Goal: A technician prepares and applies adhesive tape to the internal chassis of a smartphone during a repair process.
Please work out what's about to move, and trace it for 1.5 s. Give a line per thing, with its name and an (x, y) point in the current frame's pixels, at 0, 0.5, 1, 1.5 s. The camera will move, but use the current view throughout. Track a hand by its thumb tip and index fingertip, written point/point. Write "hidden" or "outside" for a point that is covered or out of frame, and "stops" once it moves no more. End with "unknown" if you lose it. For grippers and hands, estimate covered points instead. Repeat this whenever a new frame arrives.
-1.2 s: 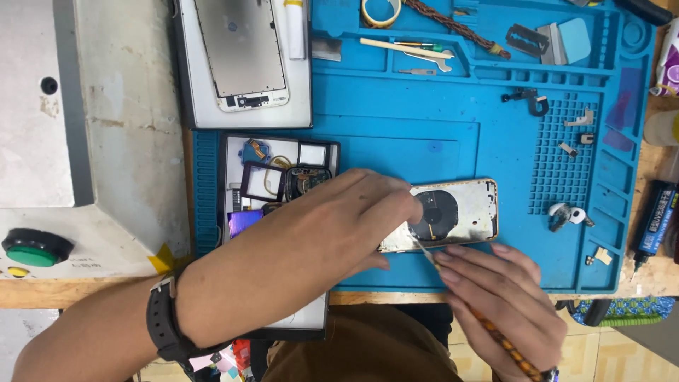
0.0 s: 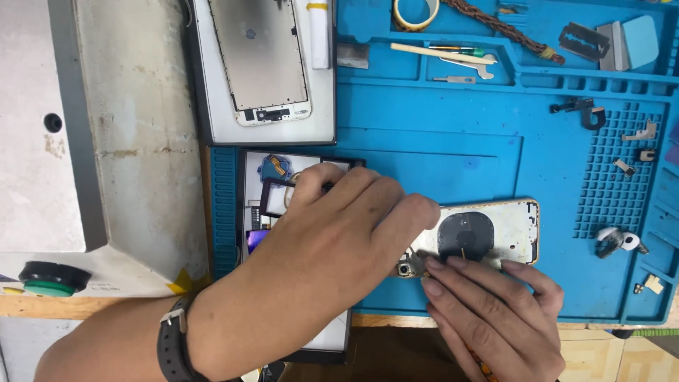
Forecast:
craft knife with orange patterned handle: (469, 346) (463, 345) (458, 344) (455, 349)
left hand: (384, 231)/(417, 227) (377, 235)/(422, 215) (381, 238)/(425, 207) (377, 231)/(419, 212)
right hand: (429, 301)/(423, 280) (426, 295)/(422, 278) (428, 290)/(422, 271) (414, 289)/(411, 268)

